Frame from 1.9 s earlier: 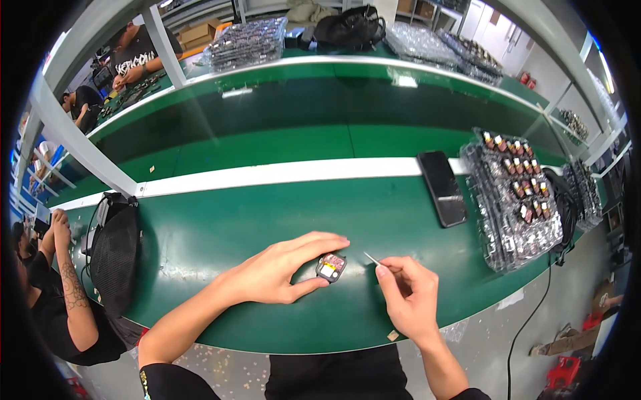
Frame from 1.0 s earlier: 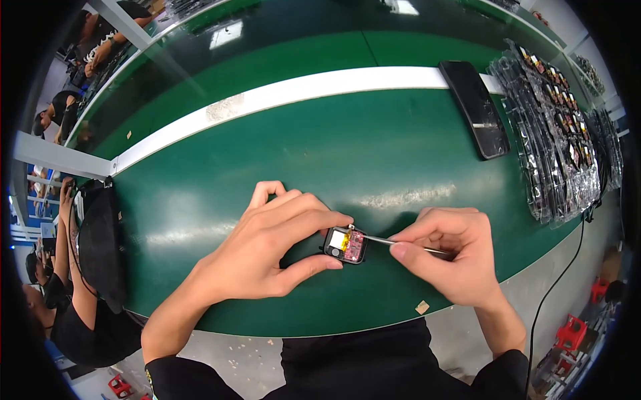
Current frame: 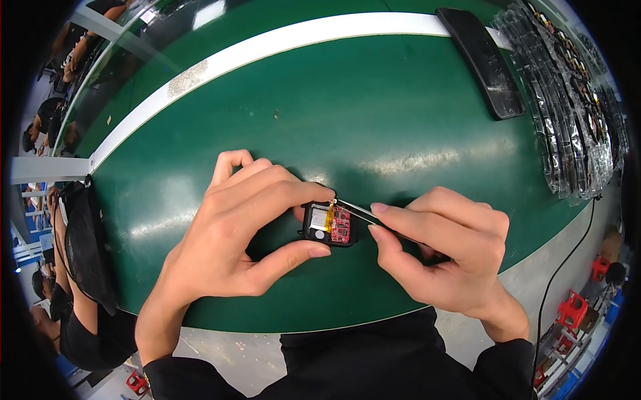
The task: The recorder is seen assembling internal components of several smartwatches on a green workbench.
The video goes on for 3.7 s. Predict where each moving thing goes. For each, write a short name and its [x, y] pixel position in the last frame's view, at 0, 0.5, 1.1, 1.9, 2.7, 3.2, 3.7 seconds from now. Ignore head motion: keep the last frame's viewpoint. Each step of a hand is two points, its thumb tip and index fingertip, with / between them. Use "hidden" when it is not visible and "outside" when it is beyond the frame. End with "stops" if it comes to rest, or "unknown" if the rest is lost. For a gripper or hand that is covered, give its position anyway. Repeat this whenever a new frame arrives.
open black smartwatch case with red circuit board: [329, 223] [322, 236] [319, 240] [320, 232] [290, 194] [545, 39] [553, 47]
metal tweezers: [384, 224] [370, 228] [366, 233] [395, 227] [399, 224] [398, 216] [418, 229]
left hand: [321, 260]/[319, 197] [309, 273]/[313, 208] [313, 274]/[311, 214] [304, 263]/[317, 208] [295, 220]/[290, 170] [543, 55]/[543, 30] [423, 14]/outside
right hand: [386, 228]/[384, 208] [380, 231]/[375, 221] [375, 237]/[366, 225] [379, 228]/[380, 212] [394, 228]/[392, 212] [395, 221]/[387, 209] [410, 234]/[409, 218]

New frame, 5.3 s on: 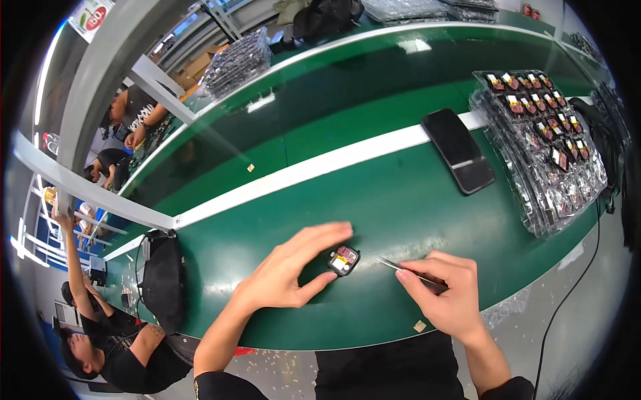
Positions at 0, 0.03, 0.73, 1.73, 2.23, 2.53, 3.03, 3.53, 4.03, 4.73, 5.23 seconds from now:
open black smartwatch case with red circuit board: [344, 260] [344, 260] [358, 282] [356, 283] [351, 288] [349, 290] [349, 291] [349, 292] [349, 288] [343, 276] [526, 133]
metal tweezers: [413, 273] [412, 273] [403, 286] [384, 278] [379, 282] [379, 285] [378, 285] [381, 287] [374, 287] [433, 269] [435, 268]
left hand: [337, 279]/[352, 236] [336, 280]/[347, 231] [352, 304]/[356, 266] [353, 307]/[349, 266] [344, 309]/[346, 269] [343, 315]/[347, 273] [343, 313]/[346, 277] [343, 312]/[346, 276] [343, 309]/[347, 274] [342, 293]/[339, 265] [514, 149]/[518, 118]
right hand: [404, 274]/[404, 263] [404, 274]/[404, 263] [397, 288]/[394, 281] [389, 283]/[383, 271] [387, 286]/[381, 275] [389, 289]/[382, 279] [385, 290]/[379, 280] [387, 290]/[382, 282] [382, 292]/[378, 285] [425, 270]/[422, 258] [430, 269]/[424, 261]

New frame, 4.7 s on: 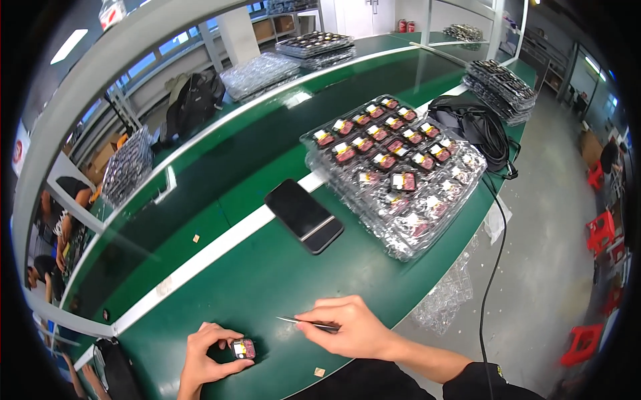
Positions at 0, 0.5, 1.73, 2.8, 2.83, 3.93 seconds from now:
open black smartwatch case with red circuit board: [243, 348] [354, 175] [366, 169] stops
metal tweezers: [309, 323] [310, 321] [319, 307] [324, 297] [324, 297] [314, 322]
left hand: [251, 361]/[238, 339] [346, 194]/[346, 162] unknown
right hand: [301, 327]/[294, 318] [304, 324]/[298, 319] [314, 311]/[312, 303] [323, 301]/[322, 295] [323, 302]/[322, 296] [311, 325]/[305, 316]

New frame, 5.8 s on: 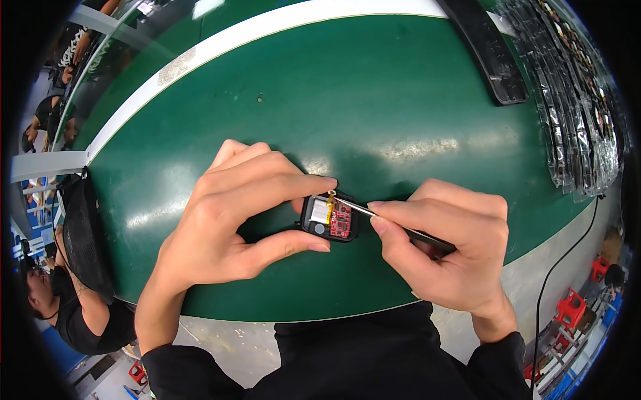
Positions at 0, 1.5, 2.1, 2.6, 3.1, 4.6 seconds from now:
open black smartwatch case with red circuit board: hidden [327, 217] [321, 225] [318, 227] [318, 227] [325, 220]
metal tweezers: [394, 223] [377, 216] [376, 220] [381, 228] [387, 231] [400, 228]
right hand: [385, 222]/[382, 211] [385, 223]/[383, 205] [384, 225]/[372, 211] [380, 227]/[375, 217] [380, 226]/[368, 215] [391, 224]/[390, 212]

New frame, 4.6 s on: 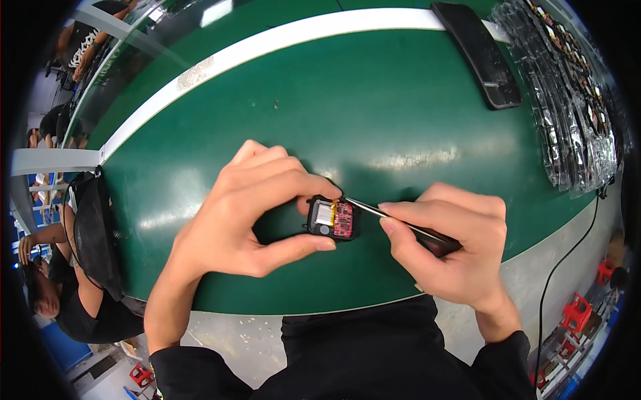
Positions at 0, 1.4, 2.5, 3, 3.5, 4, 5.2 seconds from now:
open black smartwatch case with red circuit board: [332, 218] [348, 216] [342, 208] [314, 187] [617, 132] hidden [617, 130]
metal tweezers: [401, 224] [373, 222] [389, 219] [492, 171] [464, 162] [451, 163] [484, 135]
left hand: [320, 250]/[327, 195] [335, 242]/[339, 198] [331, 236]/[336, 187] [313, 213]/[312, 166] [599, 133]/[603, 103] [589, 105]/[601, 102] [352, 202]/[348, 202]
right hand: [393, 221]/[391, 209] [392, 228]/[389, 206] [385, 221]/[383, 202] [457, 160]/[451, 149] [437, 157]/[428, 152] [430, 151]/[425, 155] [464, 125]/[469, 143]

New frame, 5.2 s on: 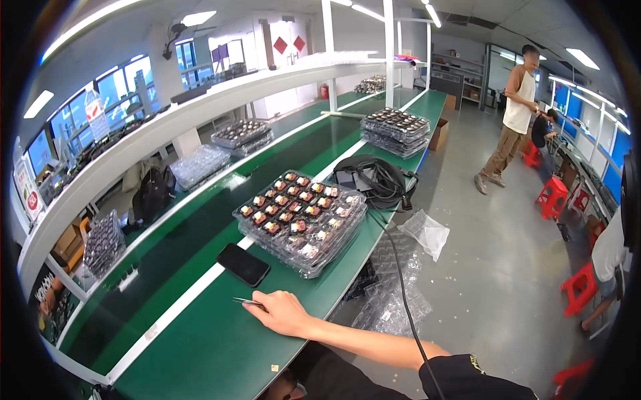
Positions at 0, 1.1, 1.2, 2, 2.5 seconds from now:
left hand: [291, 376]/[292, 379] [300, 394]/[295, 394] [301, 394]/[295, 395] outside outside
right hand: [246, 304]/[261, 307] [254, 335]/[247, 320] [254, 339]/[247, 323] [263, 329]/[257, 306] [266, 326]/[263, 301]

